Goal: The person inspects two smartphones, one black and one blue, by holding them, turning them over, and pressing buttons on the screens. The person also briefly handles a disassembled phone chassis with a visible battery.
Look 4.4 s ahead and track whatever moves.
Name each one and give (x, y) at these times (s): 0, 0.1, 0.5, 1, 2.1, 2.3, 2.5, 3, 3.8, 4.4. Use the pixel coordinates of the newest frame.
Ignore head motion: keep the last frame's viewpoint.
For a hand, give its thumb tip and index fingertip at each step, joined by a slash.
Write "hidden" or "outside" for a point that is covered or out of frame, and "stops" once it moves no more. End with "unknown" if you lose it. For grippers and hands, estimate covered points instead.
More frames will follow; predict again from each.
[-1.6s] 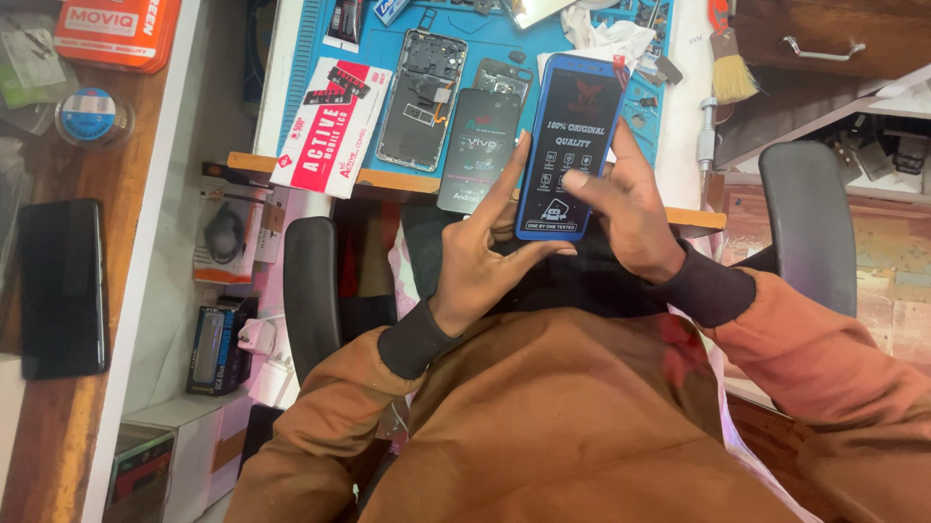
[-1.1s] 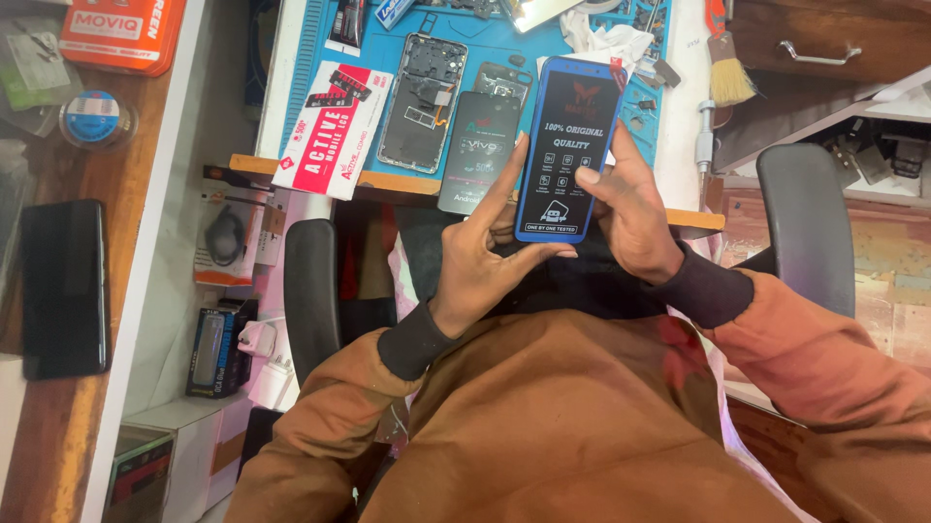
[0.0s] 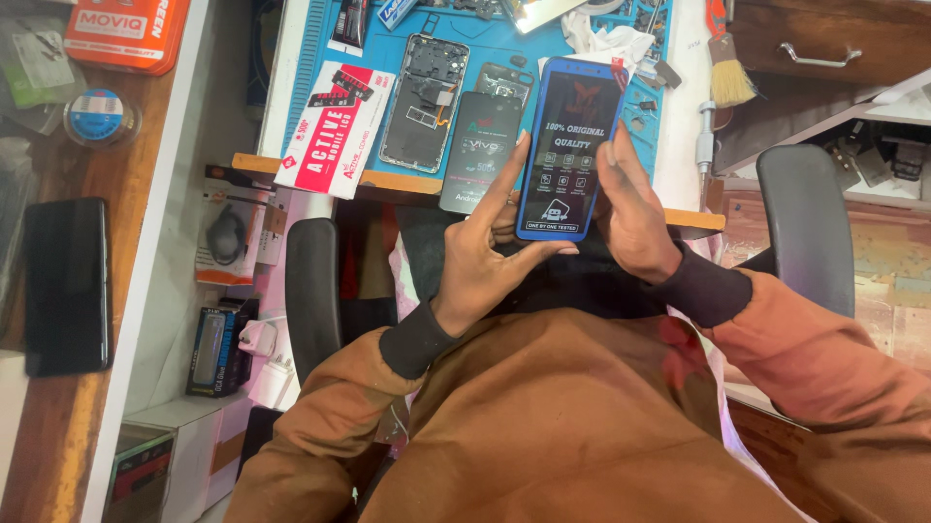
left hand: (571, 246)/(515, 136) (572, 247)/(515, 136) (572, 246)/(524, 138) (573, 248)/(523, 139) (565, 240)/(522, 139) (568, 241)/(520, 139) (570, 242)/(521, 137) (575, 248)/(540, 154) (580, 253)/(556, 168) (576, 250)/(527, 157)
right hand: (604, 154)/(594, 103) (599, 155)/(590, 94) (564, 192)/(618, 79) (569, 183)/(617, 78) (550, 223)/(619, 93) (558, 214)/(616, 84) (560, 217)/(615, 88) (566, 200)/(611, 84) (588, 175)/(602, 84) (583, 190)/(601, 83)

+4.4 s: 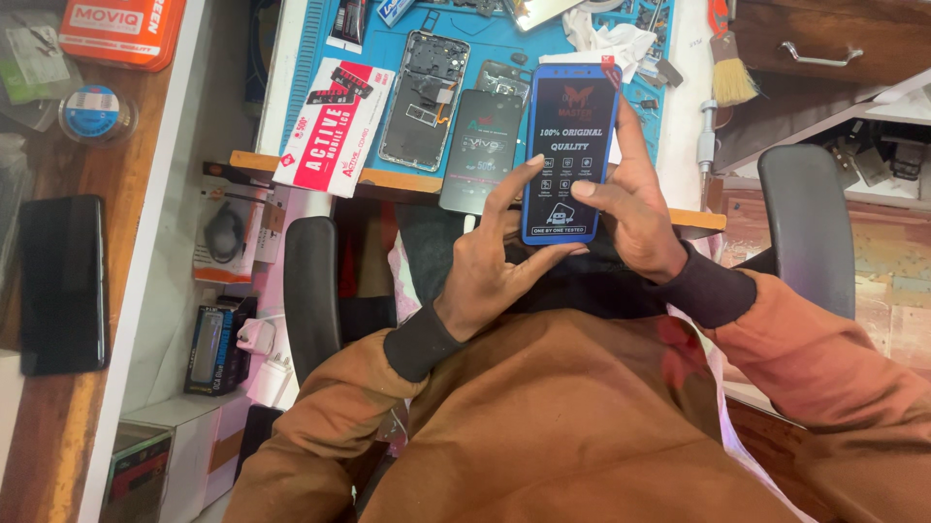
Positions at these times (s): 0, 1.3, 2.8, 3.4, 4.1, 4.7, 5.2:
left hand: (576, 250)/(527, 157) (568, 246)/(555, 164) (568, 244)/(558, 170) (572, 248)/(553, 161) (570, 244)/(558, 174) (566, 242)/(526, 147) (568, 242)/(517, 142)
right hand: (583, 189)/(601, 82) (583, 170)/(612, 78) (577, 186)/(613, 69) (583, 166)/(606, 80) (594, 190)/(597, 75) (594, 208)/(605, 76) (594, 211)/(599, 78)

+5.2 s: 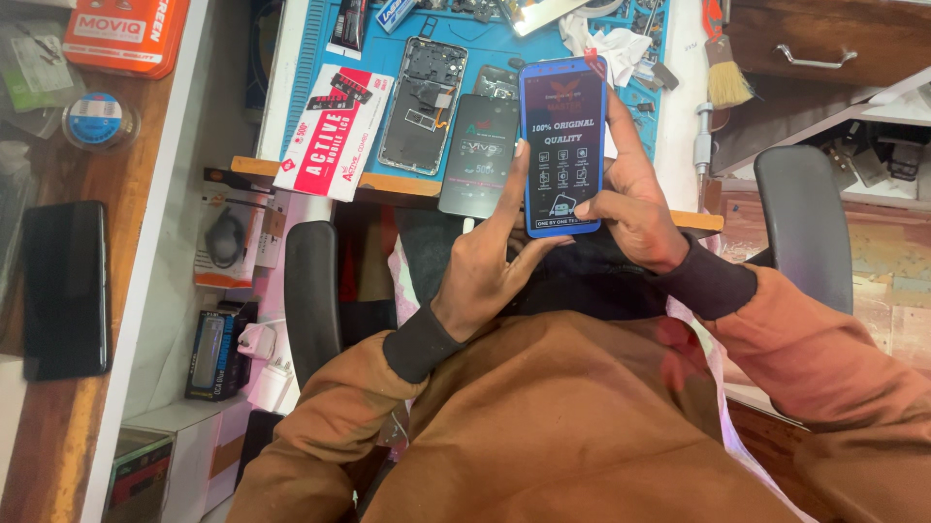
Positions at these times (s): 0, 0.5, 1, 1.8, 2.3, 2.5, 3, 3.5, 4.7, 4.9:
left hand: (565, 243)/(512, 143) (567, 245)/(540, 154) (565, 244)/(506, 143) (568, 246)/(513, 143) (568, 246)/(506, 140) (565, 242)/(509, 137) (553, 233)/(509, 137) (561, 239)/(510, 135) (566, 243)/(504, 134) (567, 248)/(528, 146)
right hand: (591, 211)/(595, 78) (571, 182)/(593, 83) (562, 212)/(597, 79) (582, 172)/(591, 87) (622, 140)/(593, 90) (627, 137)/(586, 103) (622, 148)/(583, 111) (629, 145)/(584, 112) (567, 201)/(575, 98) (563, 190)/(582, 85)

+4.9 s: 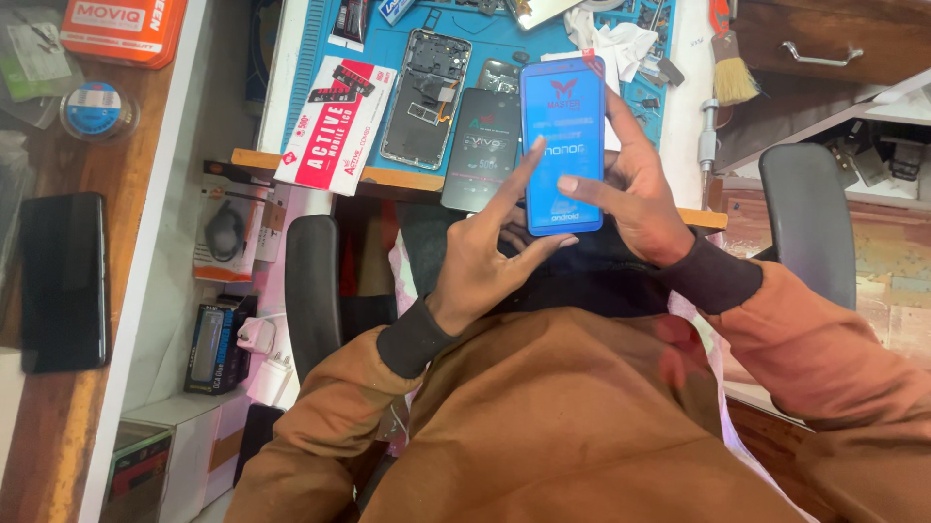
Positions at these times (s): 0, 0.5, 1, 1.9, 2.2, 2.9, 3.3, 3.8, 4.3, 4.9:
blue smartphone: (563, 145) (613, 112) (611, 109) (606, 104) (614, 104) (616, 117) stops
black Vivo smartphone with open back: (482, 150) (482, 150) (482, 150) (482, 150) (482, 150) (497, 154) (519, 126) (556, 108) (445, 117) (426, 139)
white charging cable: (471, 225) (471, 225) (471, 225) (471, 225) (471, 225) (471, 225) (471, 225) (471, 225) (502, 298) (504, 286)
left hand: (571, 244)/(533, 140) (555, 225)/(534, 149) (555, 252)/(570, 228) (563, 271)/(600, 251) (516, 189)/(522, 166) (487, 175)/(476, 136) (502, 168)/(455, 102) (532, 122)/(526, 97) (447, 112)/(490, 42) (446, 143)/(445, 58)
right hand: (567, 185)/(587, 79) (618, 135)/(656, 43) (595, 163)/(605, 72) (579, 119)/(615, 56) (562, 122)/(573, 99) (508, 169)/(522, 181) (532, 153)/(520, 160) (562, 159)/(570, 131) (502, 230)/(504, 217) (512, 216)/(516, 199)

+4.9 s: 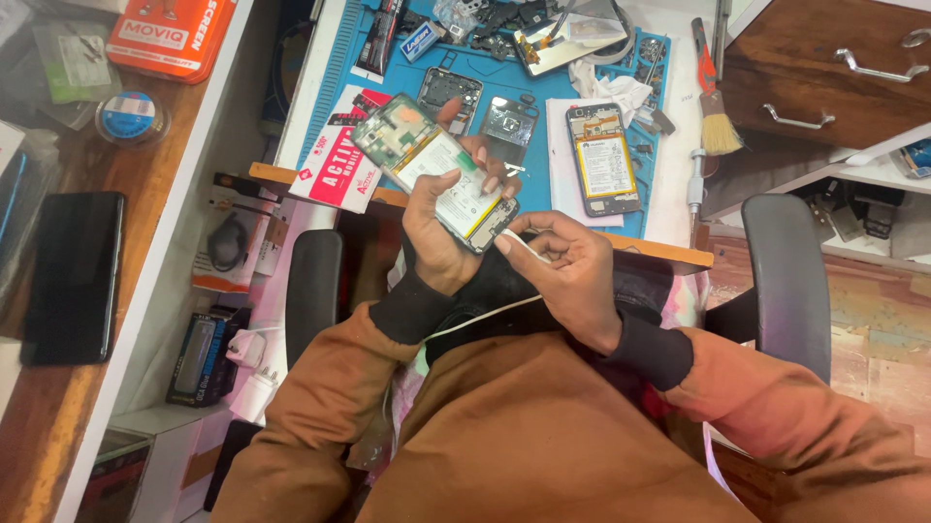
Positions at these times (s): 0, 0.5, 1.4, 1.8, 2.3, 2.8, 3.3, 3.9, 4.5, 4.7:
black Vivo smartphone with open back: (436, 173) (419, 154) (504, 217) (524, 226) (528, 224) (530, 225) (535, 230) stops
white charging cable: (495, 311) (501, 311) (522, 309) stops
left hand: (449, 177)/(453, 103) (429, 180)/(465, 80) (512, 260)/(560, 176) (533, 275)/(562, 230) (529, 282)/(556, 184) (537, 277)/(555, 239) (537, 282)/(564, 176) (537, 283)/(566, 181) (543, 281)/(556, 255) (544, 283)/(561, 263)
right hand: (505, 247)/(509, 232) (517, 282)/(536, 277) (575, 207)/(581, 194) (552, 225)/(561, 211) (558, 226)/(563, 211) (552, 227)/(563, 207) (548, 239)/(561, 226) (547, 240)/(558, 229) (546, 240)/(562, 230) (547, 239)/(585, 177)

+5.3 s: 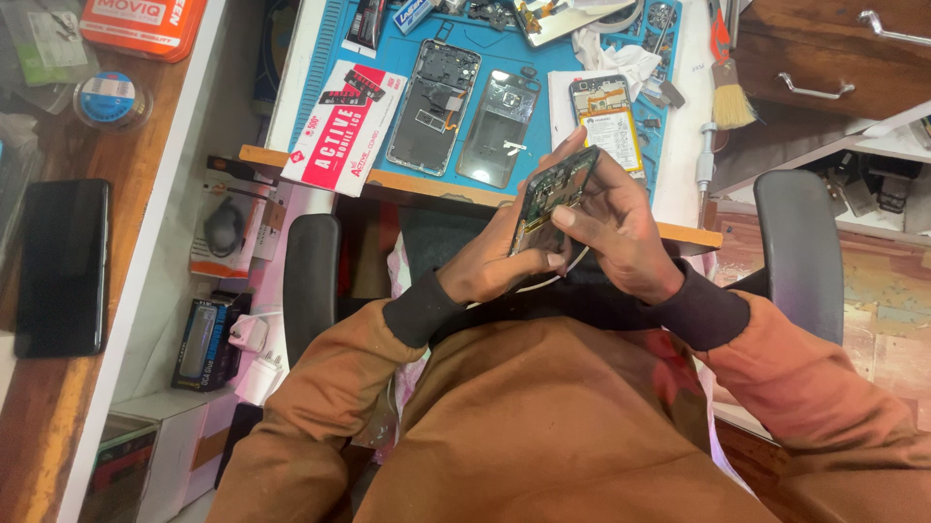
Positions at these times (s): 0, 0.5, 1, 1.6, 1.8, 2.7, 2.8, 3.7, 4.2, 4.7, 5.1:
white charging cable: (538, 286) (537, 286) (536, 286) (572, 266) (576, 265) (578, 259) stops
left hand: (555, 261)/(571, 142) (554, 266)/(576, 138) (549, 262)/(572, 142) (550, 246)/(575, 174) (551, 249)/(576, 174) (543, 242)/(578, 177) (544, 244)/(575, 175) (549, 246)/(576, 169) (539, 242)/(576, 170) (546, 247)/(575, 180) (537, 225)/(566, 147)
right hand: (559, 211)/(554, 160) (564, 211)/(558, 170) (557, 210)/(553, 172) (562, 195)/(552, 161) (559, 194)/(550, 158) (568, 180)/(550, 156) (571, 188)/(553, 165) (570, 192)/(556, 155) (585, 179)/(556, 160) (566, 182)/(550, 165) (571, 177)/(549, 156)

